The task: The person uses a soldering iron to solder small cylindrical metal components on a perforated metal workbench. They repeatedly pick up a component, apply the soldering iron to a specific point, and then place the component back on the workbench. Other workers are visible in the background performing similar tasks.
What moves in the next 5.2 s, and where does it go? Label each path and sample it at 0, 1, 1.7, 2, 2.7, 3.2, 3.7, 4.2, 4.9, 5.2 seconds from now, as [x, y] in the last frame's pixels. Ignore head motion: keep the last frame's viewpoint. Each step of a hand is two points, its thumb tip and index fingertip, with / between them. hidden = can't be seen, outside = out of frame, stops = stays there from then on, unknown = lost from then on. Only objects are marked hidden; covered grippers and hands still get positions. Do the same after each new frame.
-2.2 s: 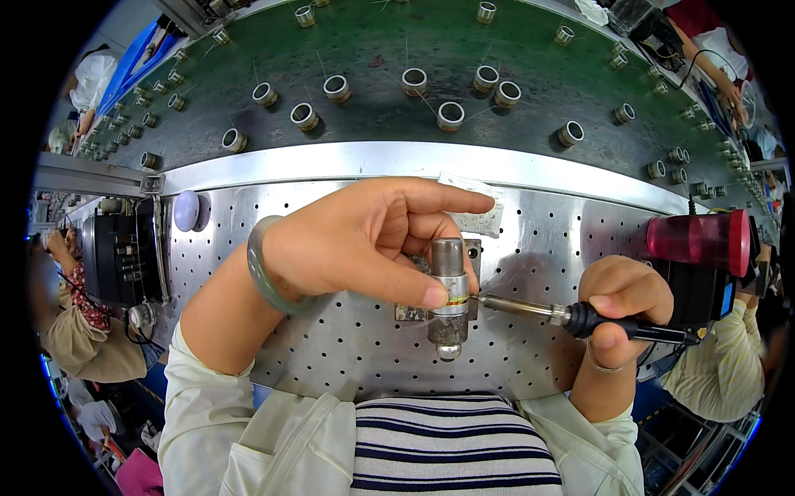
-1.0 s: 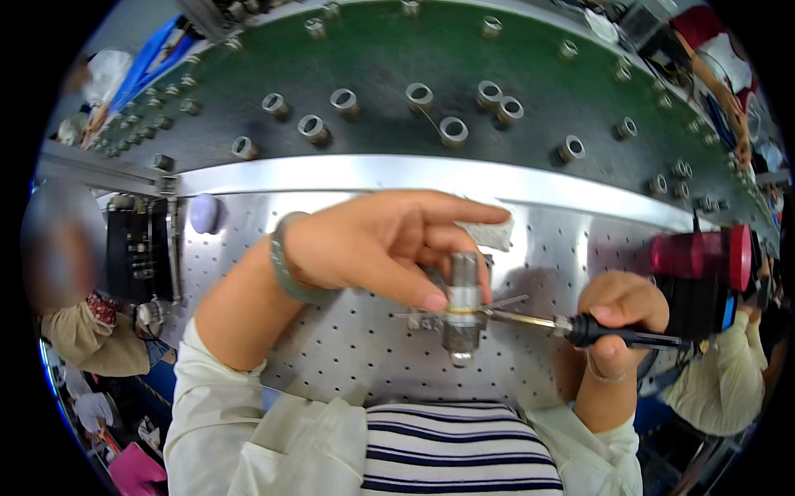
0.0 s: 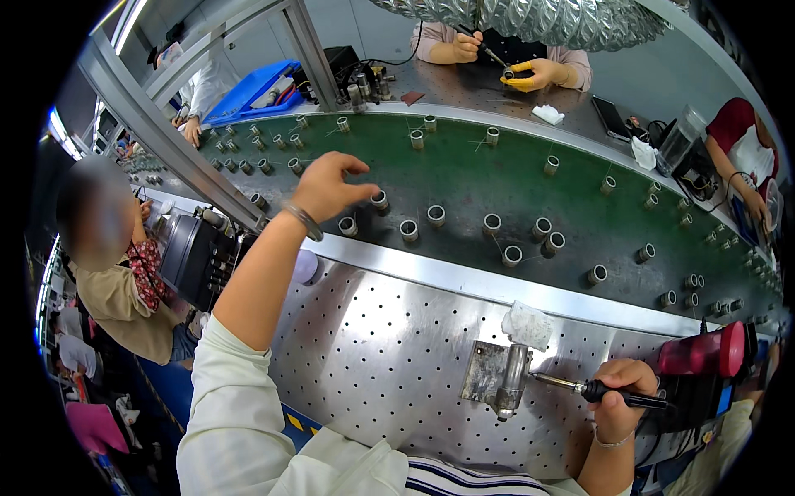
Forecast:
small metal coil with wire leads: [359, 179] [342, 189] stops
small metal coil with wire leads: [379, 200] [506, 371] [515, 374] stops
left hand: [369, 190]/[357, 169] [514, 355]/[500, 324] [502, 381]/[520, 358] [501, 387]/[510, 371] [502, 378]/[528, 355] [508, 385]/[539, 329] [504, 378]/[533, 327] [506, 382]/[536, 326] stops
right hand: [604, 395]/[609, 380] [616, 402]/[621, 381] [595, 409]/[604, 387] [591, 413]/[604, 387] [587, 415]/[601, 388] [589, 415]/[603, 390] [599, 409]/[610, 385] [598, 411]/[609, 387] [587, 417]/[602, 390] [592, 416]/[608, 388]

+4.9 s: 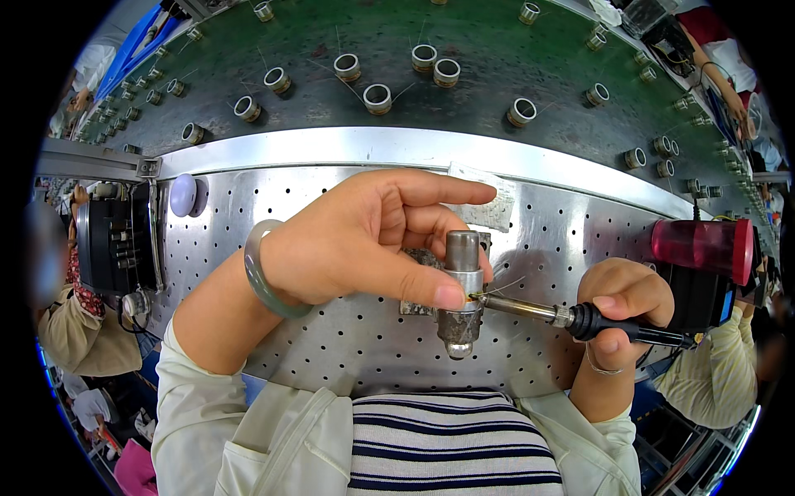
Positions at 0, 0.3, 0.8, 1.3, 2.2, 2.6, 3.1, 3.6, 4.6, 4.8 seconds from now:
black-handled soldering iron: [585, 321] [591, 319] [602, 315] [612, 292] [608, 288] [605, 298] [584, 324] [580, 325] stops
small metal coil with wire leads: [463, 286] [465, 287] [468, 287] [202, 53] [185, 81] stops
small metal coil with wire leads: [247, 108] [247, 108] [247, 108] [247, 108] [355, 190] [462, 229] [465, 292] [462, 292] stops
left hand: [453, 305]/[490, 197] [456, 309]/[489, 199] [453, 305]/[490, 200] [228, 57]/[219, 46] [349, 194]/[368, 154] [439, 226]/[473, 200] [442, 310]/[476, 254] [432, 316]/[442, 293] [446, 299]/[495, 222] [453, 304]/[499, 217]
right hand: [583, 343]/[605, 303] [592, 343]/[613, 299] [619, 330]/[626, 293] [642, 298]/[633, 274] [635, 298]/[626, 271] [627, 310]/[624, 284] [594, 336]/[604, 302] [582, 342]/[600, 306] stops

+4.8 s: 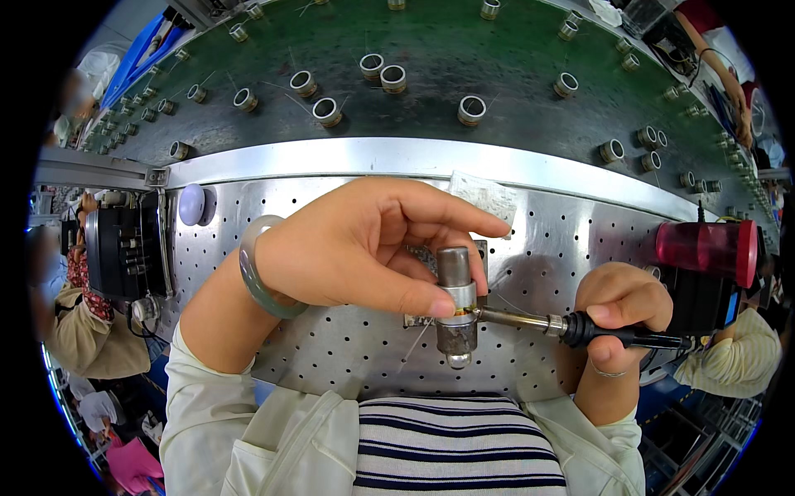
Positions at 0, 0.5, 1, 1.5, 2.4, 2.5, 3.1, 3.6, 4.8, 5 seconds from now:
black-handled soldering iron: [578, 329] [581, 324] [583, 322] [597, 312] [585, 317] [586, 319] [583, 321] [583, 321] [613, 301] [614, 292]
small metal coil with wire leads: [458, 301] [458, 301] [457, 300] [458, 299] [459, 300] [459, 300] [462, 299] [462, 299] [449, 225] [315, 117]
left hand: [455, 312]/[501, 226] [451, 314]/[501, 222] [451, 314]/[502, 220] [448, 307]/[500, 223] [449, 309]/[496, 218] [449, 309]/[496, 218] [452, 309]/[501, 215] [460, 311]/[500, 214] [429, 223]/[471, 174] [300, 120]/[310, 86]
right hand: [579, 351]/[599, 312] [585, 346]/[602, 307] [589, 347]/[602, 307] [610, 334]/[618, 294] [590, 340]/[608, 296] [591, 341]/[609, 297] [587, 341]/[603, 302] [587, 342]/[602, 304] [642, 305]/[634, 280] [643, 296]/[634, 276]

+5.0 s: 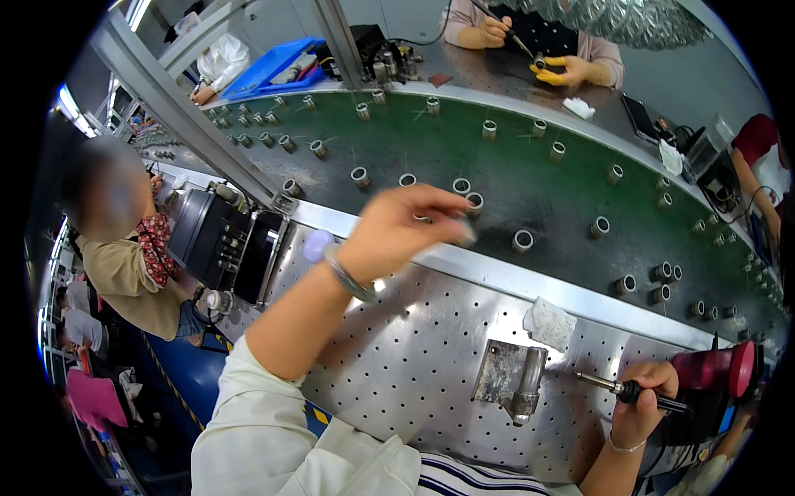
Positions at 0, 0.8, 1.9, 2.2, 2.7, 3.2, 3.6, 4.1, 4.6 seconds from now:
black-handled soldering iron: [629, 391] [626, 380] [627, 388] [627, 393] [616, 402] [605, 407] stops
small metal coil with wire leads: [462, 231] [361, 155] stops
small metal coil with wire leads: [407, 182] [407, 182] [467, 223] [525, 336] [519, 377] [525, 384] stops
left hand: [454, 230]/[464, 206] [358, 143]/[353, 135] [464, 229]/[457, 212] [531, 345]/[529, 336] [524, 367]/[551, 326] [521, 385]/[538, 363] [521, 390]/[527, 375] [520, 392]/[526, 379] [518, 391]/[532, 375]
right hand: [646, 392]/[644, 382] [643, 380]/[640, 372] [645, 392]/[641, 382] [644, 396]/[641, 384] [635, 406]/[630, 391] [611, 417]/[619, 396] [608, 421]/[620, 396] [605, 425]/[620, 397] [602, 424]/[618, 397]

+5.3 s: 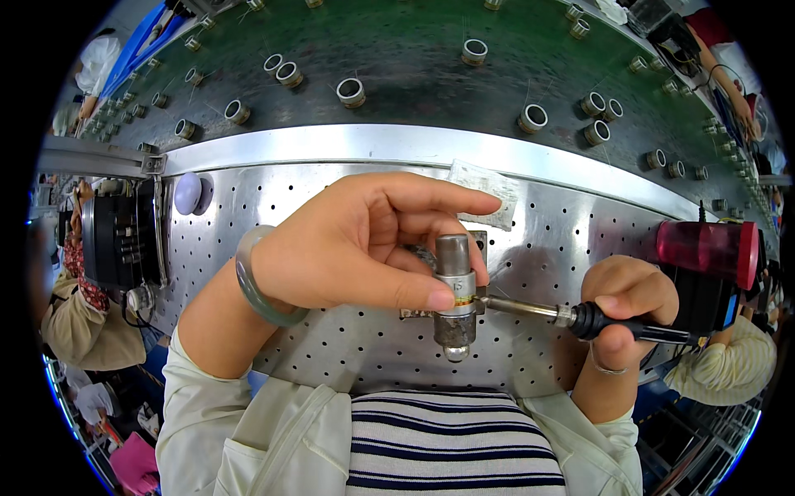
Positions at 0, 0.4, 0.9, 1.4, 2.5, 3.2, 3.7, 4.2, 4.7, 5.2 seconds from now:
black-handled soldering iron: [586, 320] [597, 317] [593, 315] [586, 319] [596, 312] [599, 297] [599, 303] [599, 302] [600, 300] [602, 309]
small metal coil with wire leads: [457, 291] [460, 290] [459, 291] [462, 291] [467, 289] [187, 61] [202, 74] stops
small metal coil with wire leads: [275, 64] [275, 64] [275, 64] [275, 64] [275, 64] [275, 64] [275, 64] [275, 64] [345, 117] [452, 280]
small metal coil with wire leads: [236, 112] [236, 112] [236, 112] [236, 112] [236, 112] [236, 112] [177, 123] [219, 123] stops
left hand: [458, 310]/[490, 204] [437, 315]/[482, 212] [446, 304]/[481, 203] [446, 302]/[483, 200] [460, 303]/[489, 201] [219, 64]/[209, 55] [209, 123]/[213, 101] [234, 92]/[227, 69] [340, 138]/[353, 104] [428, 279]/[480, 222]
right hand: [595, 344]/[610, 301] [611, 338]/[619, 297] [604, 335]/[615, 295] [586, 341]/[607, 300] [603, 330]/[617, 294] [623, 308]/[619, 279] [623, 312]/[619, 284] [621, 314]/[619, 284] [623, 312]/[622, 284] [631, 323]/[623, 289]

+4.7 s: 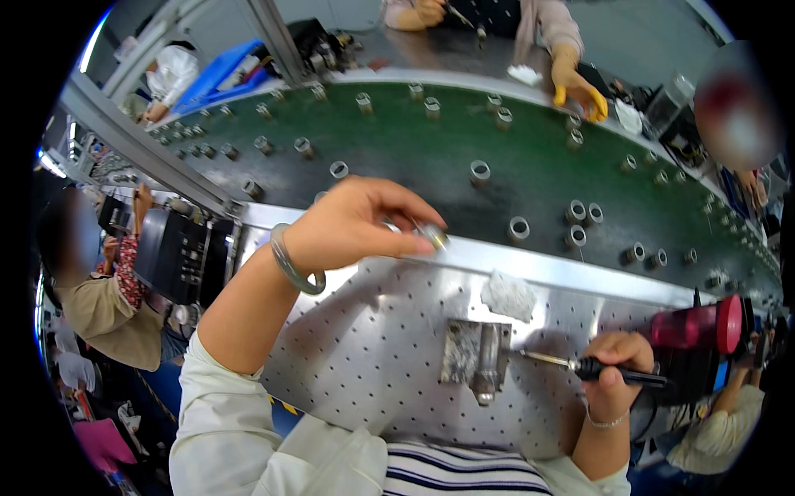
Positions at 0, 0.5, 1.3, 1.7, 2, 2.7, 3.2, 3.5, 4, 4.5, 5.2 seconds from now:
black-handled soldering iron: [589, 368] [589, 373] [575, 381] [574, 382] [573, 382] [588, 376] [579, 375] stops
small metal coil with wire leads: [432, 237] [482, 347] [488, 361] [487, 360] [488, 360] [483, 361] [485, 363] [487, 363] stops
left hand: [419, 245]/[428, 219] [472, 348]/[508, 314] [478, 368]/[484, 350] [475, 372]/[481, 356] [473, 371]/[492, 348] [480, 366]/[512, 300] [478, 365]/[503, 300] [480, 365]/[506, 301] [484, 364]/[508, 301] [485, 366]/[509, 300] [496, 364]/[514, 299]
right hand: [604, 375]/[607, 358] [608, 380]/[606, 360] [582, 393]/[591, 367] [576, 398]/[592, 367] [573, 398]/[589, 369] [599, 387]/[606, 361] [583, 389]/[596, 361] stops

